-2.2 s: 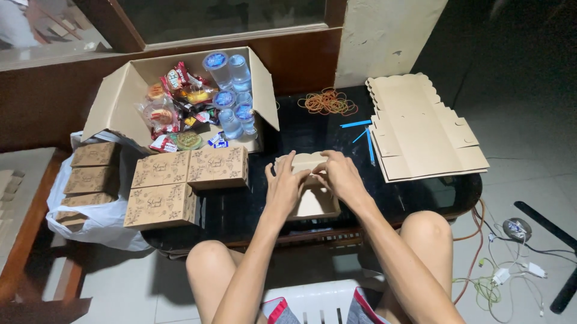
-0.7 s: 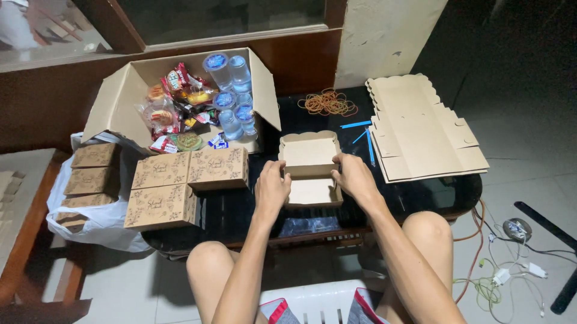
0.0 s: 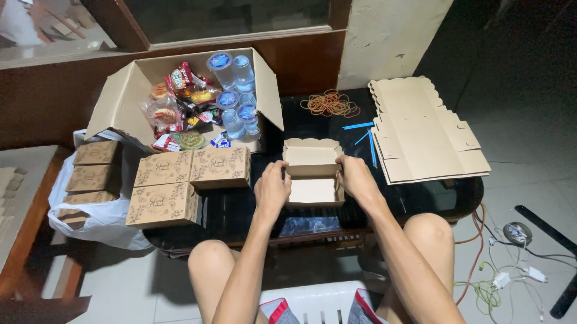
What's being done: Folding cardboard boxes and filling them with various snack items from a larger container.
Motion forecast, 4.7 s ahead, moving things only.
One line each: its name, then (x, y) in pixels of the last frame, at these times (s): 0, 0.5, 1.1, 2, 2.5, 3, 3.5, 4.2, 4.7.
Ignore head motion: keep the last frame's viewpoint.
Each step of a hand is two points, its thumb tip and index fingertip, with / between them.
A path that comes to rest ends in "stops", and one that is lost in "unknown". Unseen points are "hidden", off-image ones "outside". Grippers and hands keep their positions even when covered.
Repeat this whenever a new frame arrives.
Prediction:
small kraft snack box with scalloped lid: (313, 175) (315, 172) (313, 171) (298, 179) (298, 179) (298, 179) (298, 179) (300, 179) (303, 176)
sealed plastic water cup: (250, 119) (250, 119) (250, 119) (250, 119) (247, 116) (257, 127) (280, 147) (325, 183) (326, 189)
left hand: (286, 176)/(287, 165) (290, 176)/(290, 165) (288, 177)/(289, 166) (274, 167)/(277, 171) (241, 162)/(244, 165) (242, 162)/(241, 160) (284, 167)/(269, 147) (330, 199)/(316, 180) (325, 210)/(314, 195)
right hand: (340, 172)/(337, 163) (336, 172)/(336, 163) (337, 173)/(336, 162) (319, 160)/(326, 163) (240, 120)/(238, 108) (249, 133)/(240, 113) (274, 158)/(267, 130) (316, 182)/(312, 170) (324, 179)/(317, 175)

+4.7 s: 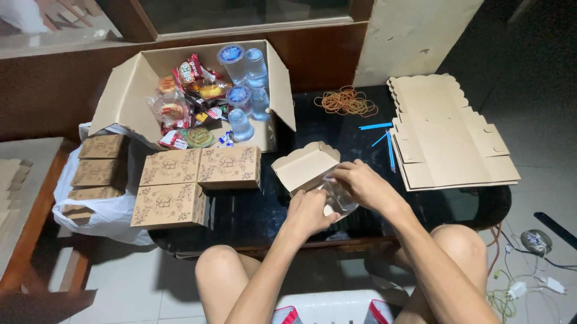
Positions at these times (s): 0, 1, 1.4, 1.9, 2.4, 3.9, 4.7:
wrapped bun with yellow and red label: (206, 87) (206, 87) (206, 87) (206, 87) (206, 87) (207, 88) (289, 159)
left hand: (337, 217)/(325, 200) (338, 208)/(332, 193) (324, 192)/(318, 176) (325, 194)/(318, 178) (323, 195)/(318, 179) (251, 154)/(244, 144) (268, 147)/(258, 132)
right hand: (337, 184)/(329, 180) (333, 186)/(345, 160) (330, 182)/(347, 167) (329, 181)/(339, 165) (328, 181)/(337, 162) (217, 106)/(207, 81) (299, 160)/(299, 143)

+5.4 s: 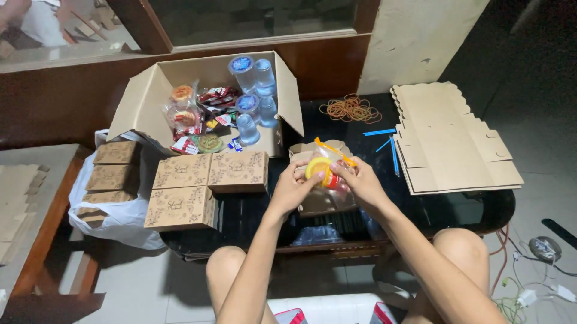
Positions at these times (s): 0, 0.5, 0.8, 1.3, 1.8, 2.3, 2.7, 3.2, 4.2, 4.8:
wrapped bun with yellow and red label: (325, 171) (319, 174) (319, 185) (320, 191) (316, 193) (318, 194) (317, 193) (316, 188) (317, 193) (314, 194)
left hand: (327, 175)/(313, 160) (316, 171)/(293, 157) (315, 180)/(296, 165) (312, 189)/(305, 176) (313, 190)/(304, 179) (312, 186)/(307, 177) (308, 183)/(305, 177) (313, 195)/(310, 179) (313, 201)/(313, 178) (314, 204)/(305, 181)
right hand: (327, 165)/(332, 164) (320, 179)/(327, 174) (321, 191)/(337, 161) (321, 195)/(336, 168) (322, 192)/(323, 179) (328, 183)/(326, 182) (319, 207)/(322, 182) (320, 197)/(325, 185) (320, 210)/(318, 182) (319, 208)/(318, 183)

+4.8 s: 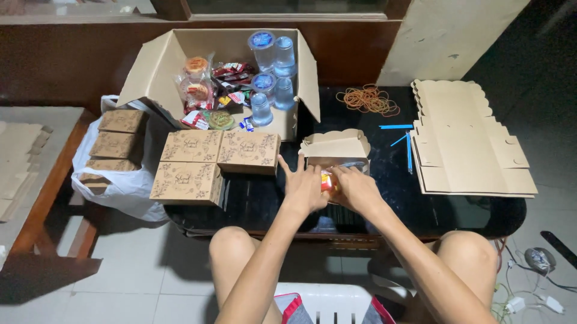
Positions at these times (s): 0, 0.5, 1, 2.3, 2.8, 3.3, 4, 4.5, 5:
small red, white, brown and yellow snack packet: (232, 98) (232, 98) (234, 100) (329, 165) (331, 169) (326, 164) (329, 177) (325, 179) (323, 179)
left hand: (325, 193)/(317, 169) (321, 177)/(318, 160) (264, 131)/(258, 119) (333, 159)/(327, 157) (335, 160)/(333, 157) (327, 157)/(324, 151) (329, 194)/(324, 166) (322, 194)/(320, 170) (318, 193)/(318, 169)
right hand: (330, 198)/(331, 172) (321, 167)/(318, 155) (224, 110)/(228, 98) (340, 156)/(334, 151) (342, 163)/(344, 147) (334, 172)/(336, 165) (336, 191)/(338, 167) (331, 194)/(331, 170) (328, 196)/(328, 170)

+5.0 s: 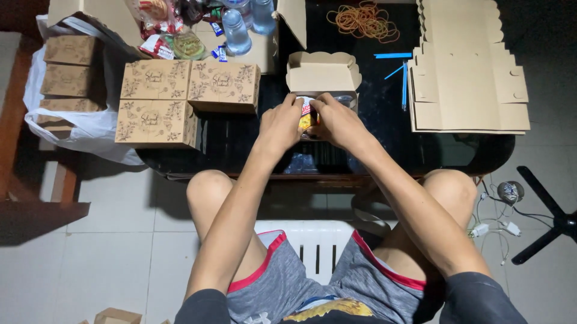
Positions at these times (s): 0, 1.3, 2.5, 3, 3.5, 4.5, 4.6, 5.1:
small blue and white wrapped candy: (220, 54) (220, 54) (220, 54) (220, 54) (220, 54) (235, 57) (259, 80) (319, 97)
left hand: (300, 131)/(300, 103) (298, 129)/(297, 104) (288, 112)/(291, 94) (287, 114)/(287, 97) (234, 93)/(228, 80) (228, 76)/(218, 57) (248, 78)/(245, 60) (316, 104)/(321, 92)
right hand: (310, 133)/(311, 104) (318, 132)/(305, 104) (320, 119)/(309, 95) (307, 117)/(302, 100) (228, 65)/(225, 65) (234, 62)/(229, 55) (265, 79)/(256, 72) (330, 95)/(329, 84)

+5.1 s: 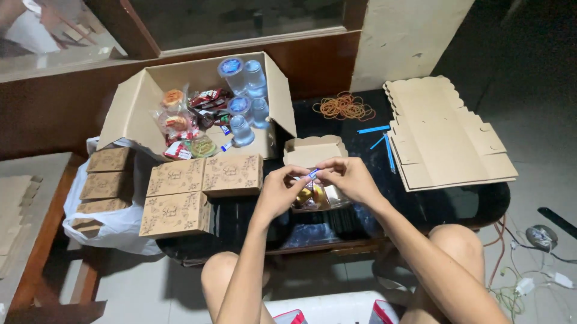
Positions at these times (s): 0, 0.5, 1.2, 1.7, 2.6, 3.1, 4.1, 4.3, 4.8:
small blue and white wrapped candy: (311, 176) (316, 172) (313, 176) (308, 176) (310, 179) (308, 179) (309, 194) stops
left hand: (309, 182)/(312, 171) (309, 174)/(312, 168) (309, 184)/(311, 170) (306, 175)/(308, 167) (305, 184)/(309, 171) (302, 186)/(304, 171) (299, 190)/(299, 190) stops
right hand: (319, 173)/(318, 164) (322, 170)/(321, 166) (322, 177)/(318, 166) (311, 177)/(308, 172) (313, 178)/(310, 166) (315, 179)/(314, 166) (329, 178)/(329, 173) (388, 152)/(386, 151) (396, 161)/(398, 157)

